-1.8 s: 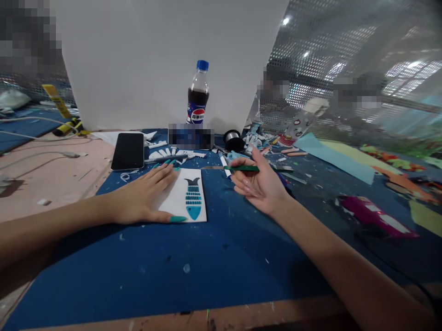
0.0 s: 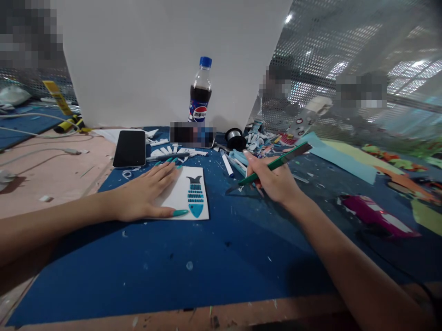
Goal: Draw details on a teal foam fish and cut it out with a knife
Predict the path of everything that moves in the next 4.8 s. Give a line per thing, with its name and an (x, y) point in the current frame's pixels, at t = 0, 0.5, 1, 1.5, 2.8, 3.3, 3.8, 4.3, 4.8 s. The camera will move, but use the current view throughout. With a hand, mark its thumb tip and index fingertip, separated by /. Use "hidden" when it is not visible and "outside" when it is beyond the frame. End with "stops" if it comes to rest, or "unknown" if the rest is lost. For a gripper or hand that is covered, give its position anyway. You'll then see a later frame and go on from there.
green craft knife: (271, 166) (274, 167) (276, 164) (256, 172) (258, 164) (242, 164) (232, 163) (233, 158) (264, 147)
right hand: (243, 154)/(252, 184) (241, 159)/(261, 183) (243, 160)/(265, 180) (228, 168)/(232, 166) (246, 160)/(227, 145) (230, 174)/(213, 163) (223, 163)/(217, 172) (227, 165)/(230, 152) (283, 134)/(239, 145)

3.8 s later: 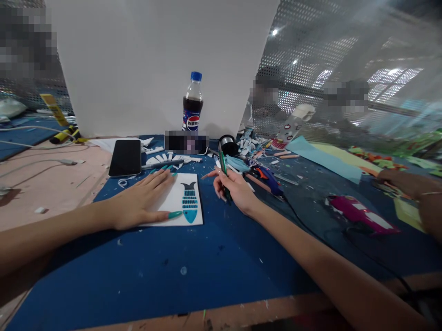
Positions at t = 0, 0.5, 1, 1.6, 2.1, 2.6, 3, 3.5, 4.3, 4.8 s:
green craft knife: (223, 168) (224, 164) (251, 153) (244, 176) (229, 188) (218, 187) stops
left hand: (168, 213)/(174, 177) (169, 213)/(174, 177) (169, 213)/(174, 177) (172, 217)/(173, 178) (170, 226)/(176, 177) stops
right hand: (215, 169)/(210, 177) (218, 171)/(221, 158) (266, 141)/(229, 152) (223, 170)/(236, 185) (202, 187)/(213, 195) (194, 181)/(212, 195) (193, 182)/(211, 196) (190, 187)/(209, 201) stops

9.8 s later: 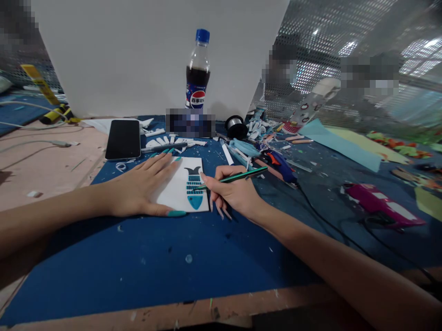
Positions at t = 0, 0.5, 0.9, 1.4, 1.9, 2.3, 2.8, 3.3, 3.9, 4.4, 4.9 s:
green craft knife: (233, 178) (234, 177) (236, 178) (237, 177) (239, 176) (240, 175) (236, 178) (239, 177) (240, 177) stops
right hand: (197, 180)/(220, 192) (200, 177)/(222, 190) (202, 177)/(223, 190) (204, 175)/(224, 189) (206, 173)/(227, 187) (208, 173)/(229, 187) (204, 176)/(224, 188) (206, 176)/(226, 188) (208, 176)/(228, 188) stops

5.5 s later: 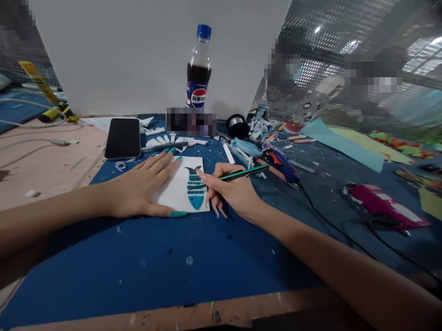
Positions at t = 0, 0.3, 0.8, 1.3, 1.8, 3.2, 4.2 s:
green craft knife: (233, 177) (230, 176) (228, 178) (232, 177) (243, 177) (231, 177) (231, 181)
right hand: (198, 175)/(216, 188) (196, 175)/(216, 188) (195, 176)/(214, 191) (198, 177)/(219, 188) (209, 178)/(229, 189) (195, 177)/(217, 190) (192, 180)/(214, 194)

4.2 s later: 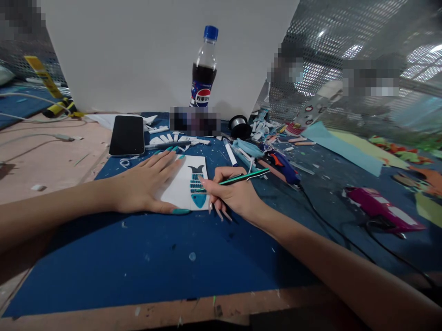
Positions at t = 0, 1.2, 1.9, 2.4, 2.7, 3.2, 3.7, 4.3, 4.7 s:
green craft knife: (234, 180) (242, 179) (245, 179) (243, 180) (244, 178) (245, 179) (261, 170) (250, 176) (248, 175)
right hand: (197, 178)/(217, 193) (207, 177)/(227, 193) (212, 177)/(232, 191) (213, 176)/(231, 190) (215, 176)/(231, 190) (214, 176)/(232, 190) (229, 169)/(246, 183) (220, 175)/(236, 188) (218, 175)/(235, 187)

